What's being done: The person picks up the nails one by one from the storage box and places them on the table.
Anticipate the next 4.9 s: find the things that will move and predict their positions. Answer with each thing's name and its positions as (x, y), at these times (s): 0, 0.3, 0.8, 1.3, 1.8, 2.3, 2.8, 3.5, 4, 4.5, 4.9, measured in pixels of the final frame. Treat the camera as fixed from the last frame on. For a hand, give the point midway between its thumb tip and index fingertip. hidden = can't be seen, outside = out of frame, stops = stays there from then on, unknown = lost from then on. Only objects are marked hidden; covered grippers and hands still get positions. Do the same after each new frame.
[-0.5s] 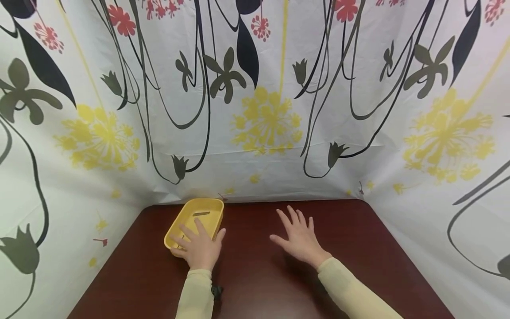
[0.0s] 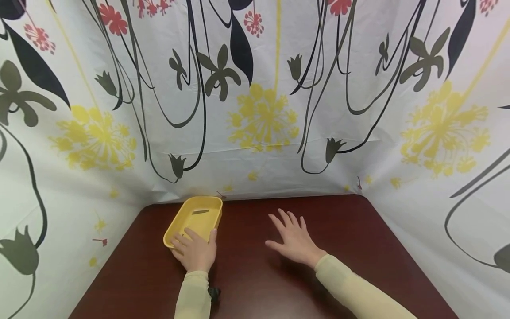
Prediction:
yellow plastic storage box: (194, 224) (193, 224) (194, 224) (198, 223) (205, 224) (214, 225) (227, 225) (236, 228) (244, 231) (250, 233) (255, 235)
left hand: (204, 230) (202, 233) (197, 233) (199, 233) (201, 233) (207, 232) (216, 232) (223, 232) (228, 234) (235, 235) (238, 236)
right hand: (272, 228) (271, 231) (269, 227) (267, 221) (264, 217) (265, 217) (267, 216) (266, 216) (263, 218) (266, 221) (270, 223)

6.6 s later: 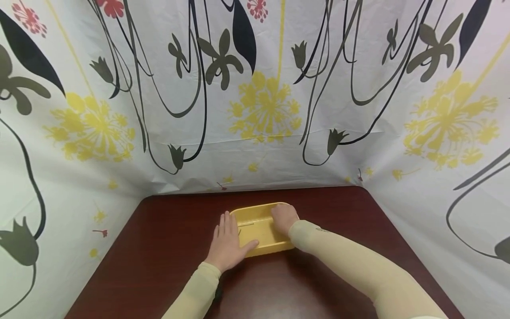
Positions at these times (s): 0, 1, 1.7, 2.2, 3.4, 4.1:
thin dark metal nail: hidden hidden hidden hidden (298, 212) (311, 224)
right hand: (283, 219) (283, 218) (284, 218) (280, 217) (304, 208) (318, 220)

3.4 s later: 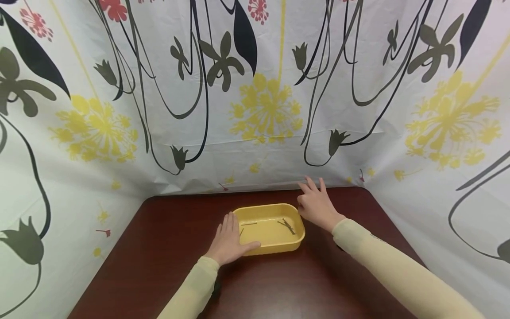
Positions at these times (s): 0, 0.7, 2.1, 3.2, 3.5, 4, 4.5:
thin dark metal nail: (300, 213) (312, 224) (314, 232) hidden hidden hidden hidden
right hand: (305, 208) (320, 220) (321, 231) (305, 213) (296, 208) (286, 213) (286, 220)

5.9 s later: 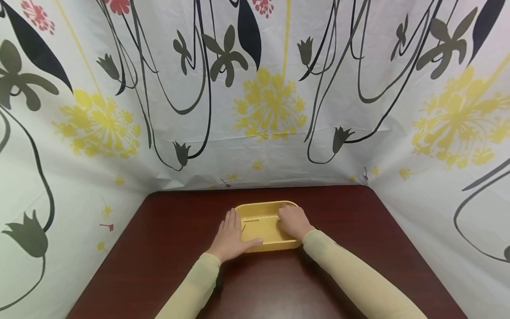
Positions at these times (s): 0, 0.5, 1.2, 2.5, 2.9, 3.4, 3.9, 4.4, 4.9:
thin dark metal nail: hidden hidden hidden (287, 219) (290, 216) (298, 213) (311, 214) (319, 220) (326, 225)
right hand: (288, 221) (284, 223) (283, 220) (296, 222) (296, 219) (304, 214) (319, 214) (327, 220) (333, 225)

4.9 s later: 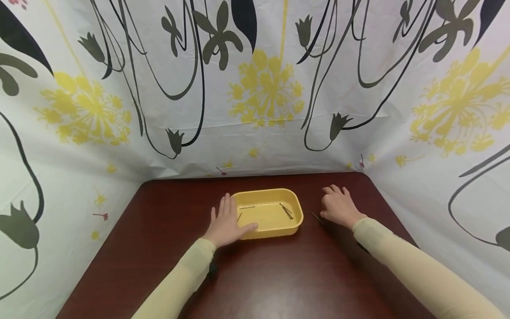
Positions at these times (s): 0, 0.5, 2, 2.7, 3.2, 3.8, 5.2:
right hand: (330, 213) (332, 216) (331, 216) (329, 209) (311, 198) (295, 194) (285, 205)

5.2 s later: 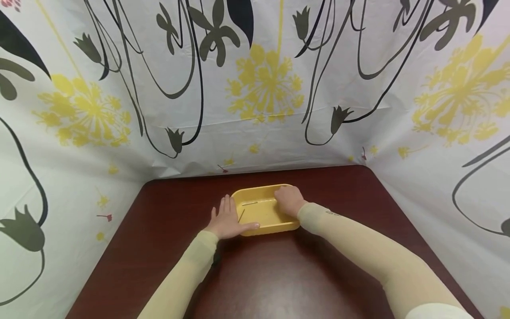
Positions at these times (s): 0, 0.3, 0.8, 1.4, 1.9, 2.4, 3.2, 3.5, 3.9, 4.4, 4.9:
thin dark metal nail: hidden hidden hidden hidden hidden hidden (290, 197) (296, 195) (308, 197) (320, 204) (321, 209)
right hand: (287, 201) (286, 200) (286, 200) (286, 199) (285, 200) (287, 201) (296, 198) (303, 196) (316, 197) (328, 204) (331, 209)

